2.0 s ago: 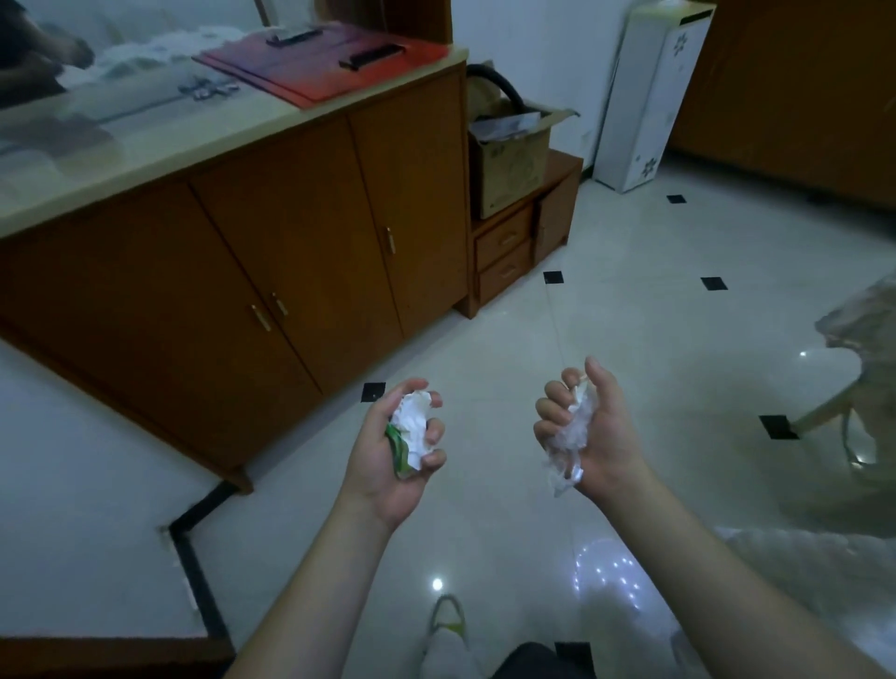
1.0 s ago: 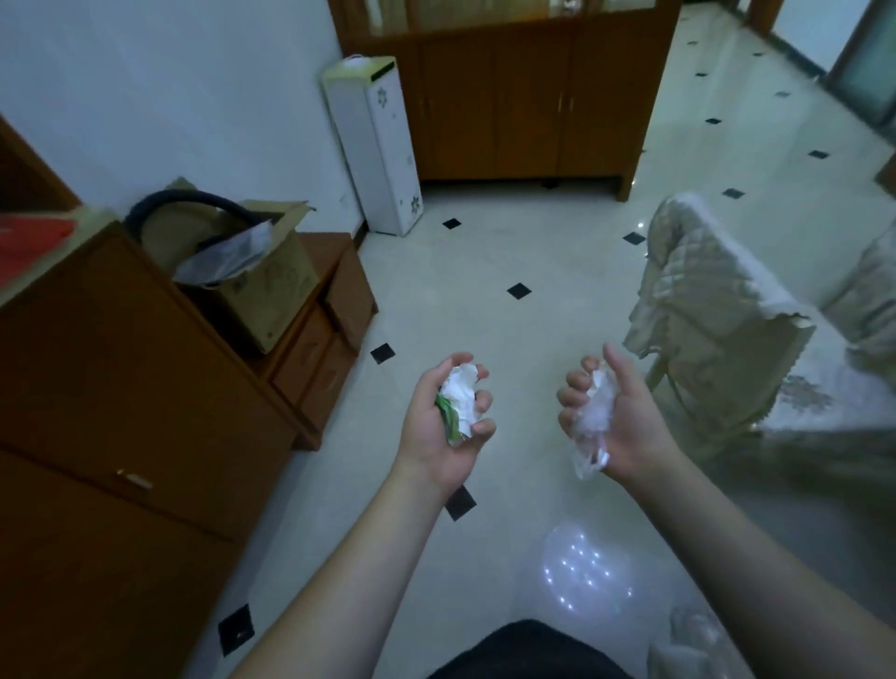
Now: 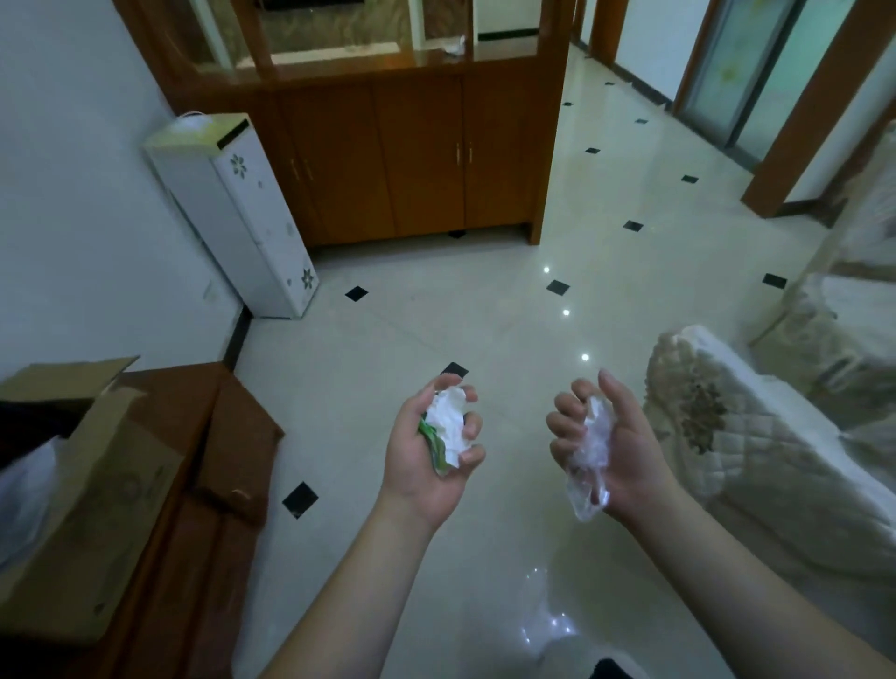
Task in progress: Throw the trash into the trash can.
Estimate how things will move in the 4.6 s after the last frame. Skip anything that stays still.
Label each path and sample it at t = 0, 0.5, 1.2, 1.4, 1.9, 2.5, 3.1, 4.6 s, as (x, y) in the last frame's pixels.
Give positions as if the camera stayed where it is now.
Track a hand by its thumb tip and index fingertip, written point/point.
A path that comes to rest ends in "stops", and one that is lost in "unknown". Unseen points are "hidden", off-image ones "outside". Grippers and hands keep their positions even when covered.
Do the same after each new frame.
crumpled white tissue with green wrapper: (444, 430) (512, 242) (523, 142) (544, 120) (662, 99) (707, 79) (778, 63) outside
crumpled clear plastic wrap: (591, 455) (598, 252) (583, 155) (602, 140) (702, 126) (743, 98) (813, 78) outside
left hand: (443, 390)/(461, 385) (517, 220)/(526, 217) (529, 128)/(535, 128) (553, 107)/(560, 109) (670, 89)/(679, 87) (717, 68)/(722, 70) (790, 54)/(796, 57) outside
right hand: (597, 375)/(584, 395) (607, 197)/(596, 223) (590, 123)/(587, 136) (614, 111)/(609, 122) (719, 102)/(712, 110) (759, 77)/(753, 87) (834, 59)/(828, 67) outside

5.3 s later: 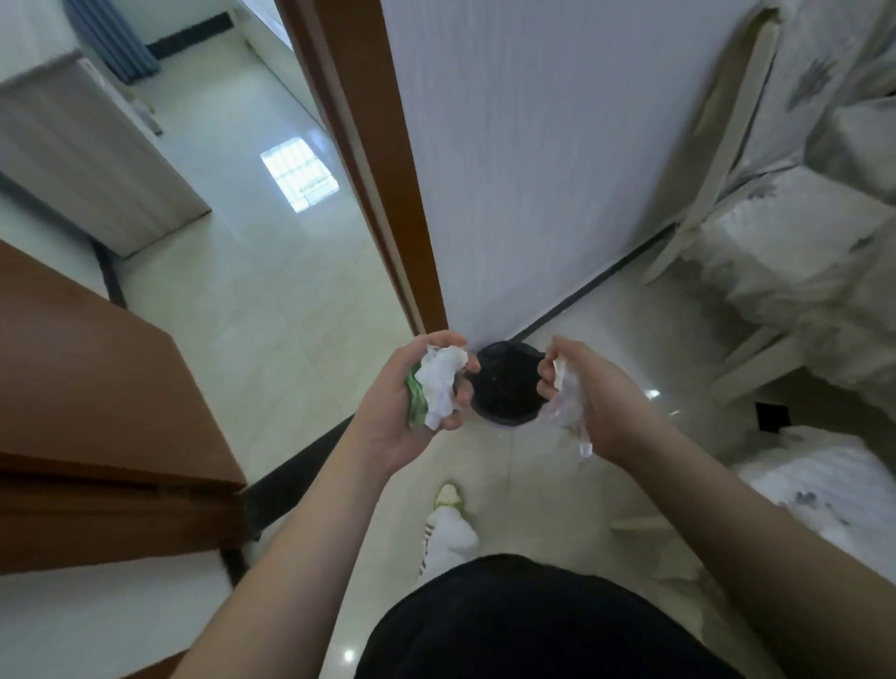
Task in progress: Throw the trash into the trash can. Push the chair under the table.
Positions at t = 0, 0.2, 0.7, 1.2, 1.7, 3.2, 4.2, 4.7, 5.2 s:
crumpled white tissue with green wrapper: (435, 385) (433, 306) (503, 252) (502, 304) (497, 370) hidden hidden hidden hidden
crumpled clear plastic wrap: (566, 402) (550, 351) (588, 301) (564, 303) (523, 365) hidden hidden hidden hidden
dining chair with quilted cream cover: (826, 504) (826, 504) (826, 504) (826, 504) (826, 504) (826, 504) (826, 504) (826, 504) (807, 625)
left hand: (443, 346)/(466, 347) (445, 265)/(466, 279) (517, 224)/(529, 230) (516, 303)/(511, 301) (500, 377)/(499, 358) (587, 288)/(621, 249) outside outside outside
right hand: (543, 354)/(552, 368) (538, 311)/(536, 317) (589, 261)/(581, 285) (562, 298)/(557, 317) (519, 363)/(524, 366) (617, 316)/(654, 304) outside outside outside

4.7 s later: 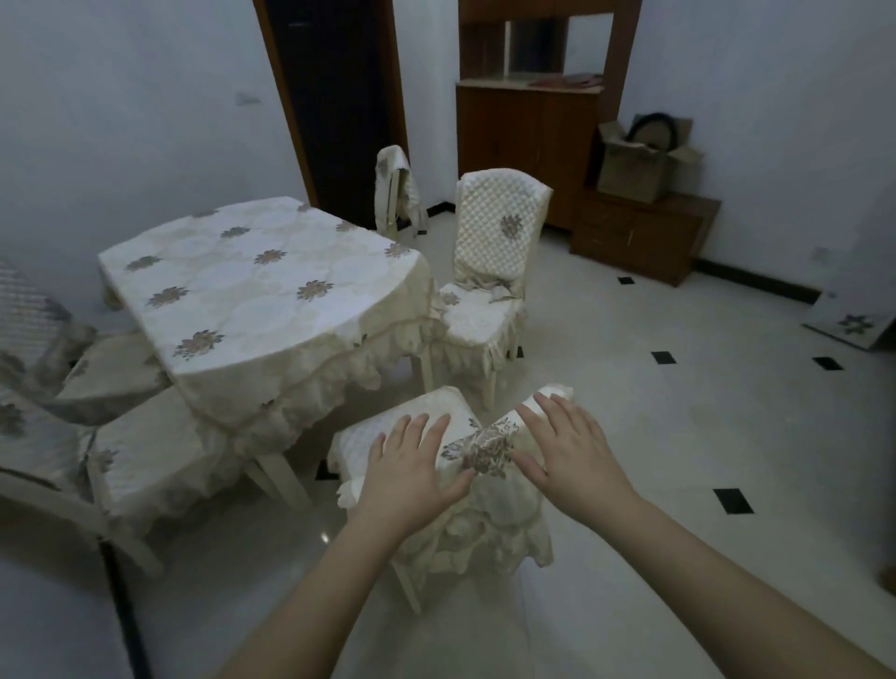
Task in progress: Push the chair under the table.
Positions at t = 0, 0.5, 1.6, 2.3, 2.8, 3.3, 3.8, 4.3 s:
dining chair with quilted cream cover: (462, 469) (454, 441) (464, 424) (435, 386) (437, 357) (421, 345) (403, 344) (401, 341)
left hand: (468, 468)/(443, 412) (469, 482)/(442, 438) (426, 491)/(406, 475) (416, 443)/(395, 437) (421, 405)/(404, 401) (402, 382)/(387, 380) (378, 381)/(367, 377) (376, 377)/(366, 370)
right hand: (511, 441)/(523, 416) (495, 458)/(501, 404) (515, 438)/(508, 429) (492, 384)/(488, 382) (477, 349)/(471, 349) (453, 344)/(446, 336) (433, 338)/(426, 329) (430, 336)/(422, 327)

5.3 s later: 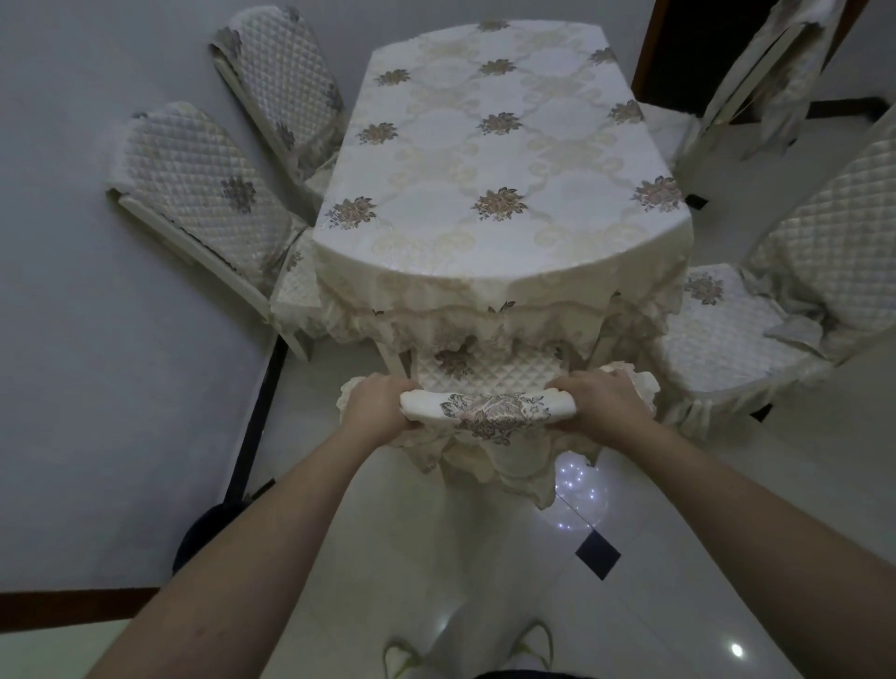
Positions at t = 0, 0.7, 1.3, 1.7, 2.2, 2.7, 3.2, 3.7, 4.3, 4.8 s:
dining chair with quilted cream cover: (490, 403) (487, 397) (483, 398) (491, 396) (572, 376) stops
left hand: (423, 421)/(419, 407) (423, 423)/(427, 397) (419, 422)/(418, 394) (435, 443)/(419, 369) (466, 446)/(463, 393) (838, 634)/(842, 516) unknown
right hand: (545, 421)/(545, 392) (544, 420)/(548, 393) (540, 420)/(548, 391) (553, 429)/(575, 372) (635, 536)/(677, 474) outside unknown

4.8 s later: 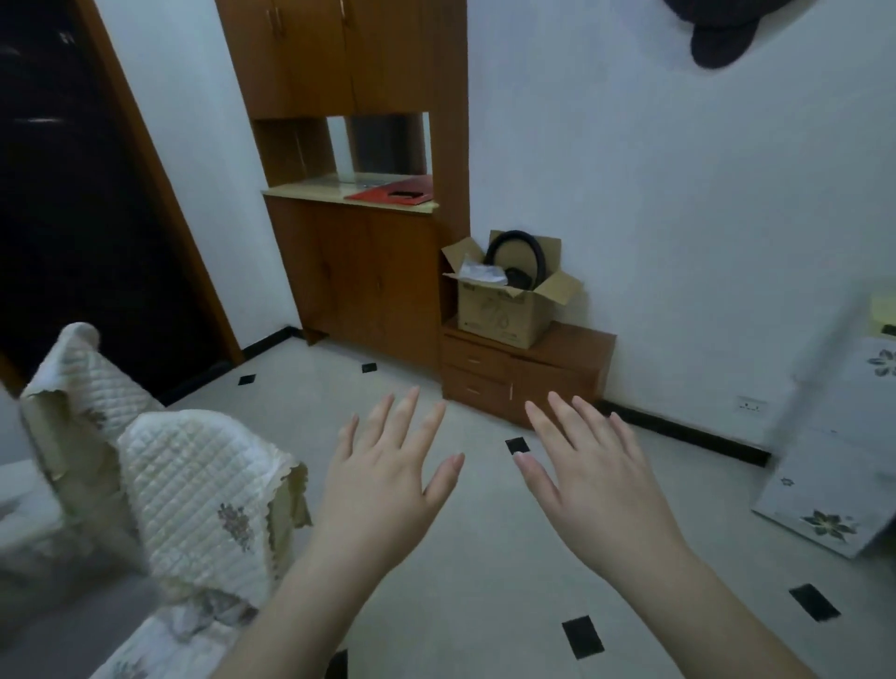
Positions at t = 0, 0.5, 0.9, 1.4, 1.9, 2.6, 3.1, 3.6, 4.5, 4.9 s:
dining chair with quilted cream cover: (203, 574) (203, 574) (203, 574) (203, 574) (203, 574) (203, 574) (224, 598) (212, 623) (215, 606) (204, 562)
left hand: (462, 452)/(442, 382) (351, 349)/(335, 320) (319, 320)/(307, 304) (306, 309)/(284, 311) (224, 371)/(193, 381) (190, 416)/(156, 430) (222, 416)/(215, 446) (235, 432)/(218, 455) (272, 442)/(263, 446) (251, 415)/(248, 421)
right hand: (518, 450)/(529, 400) (406, 350)/(412, 320) (361, 316)/(365, 294) (350, 299)/(348, 296) (244, 341)/(232, 341) (201, 414)/(147, 417) (204, 395)/(172, 443) (200, 434)/(178, 453) (200, 414)/(199, 425) (187, 385)/(188, 394)

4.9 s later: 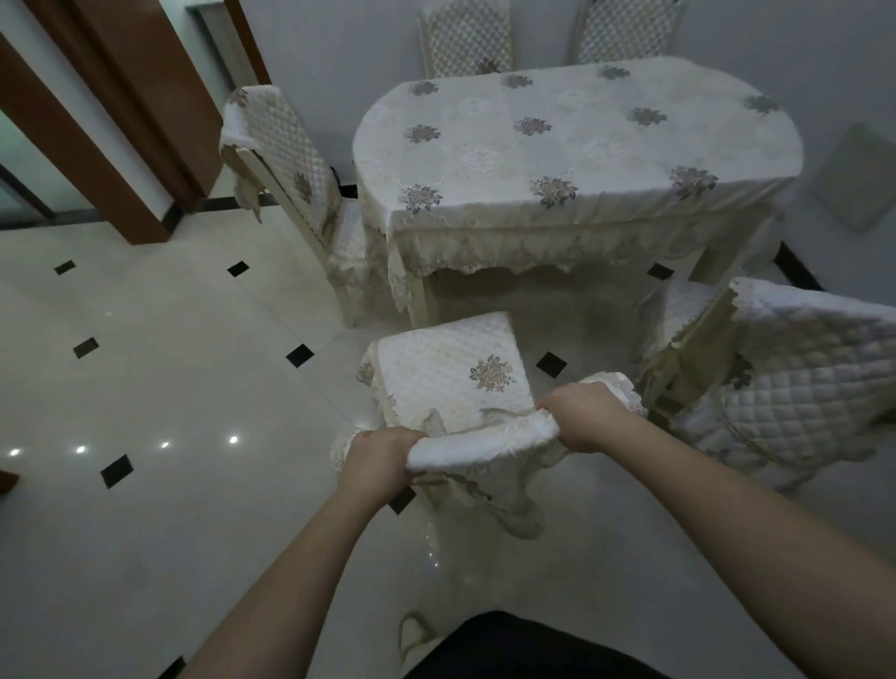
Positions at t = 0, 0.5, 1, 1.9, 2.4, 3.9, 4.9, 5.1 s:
dining chair with quilted cream cover: (469, 420) (513, 398) (502, 349) (509, 361) (512, 354) (495, 290) stops
left hand: (420, 464)/(421, 457) (468, 420)/(463, 416) (458, 355)/(464, 350) (466, 368)/(469, 360) (461, 359)/(458, 359) (452, 272)/(454, 268) stops
right hand: (566, 420)/(550, 418) (597, 403)/(574, 383) (575, 344)/(558, 331) (585, 355)/(576, 347) (581, 350)/(568, 339) (545, 268)/(533, 255) (553, 271)/(542, 264) (550, 267)/(541, 263)

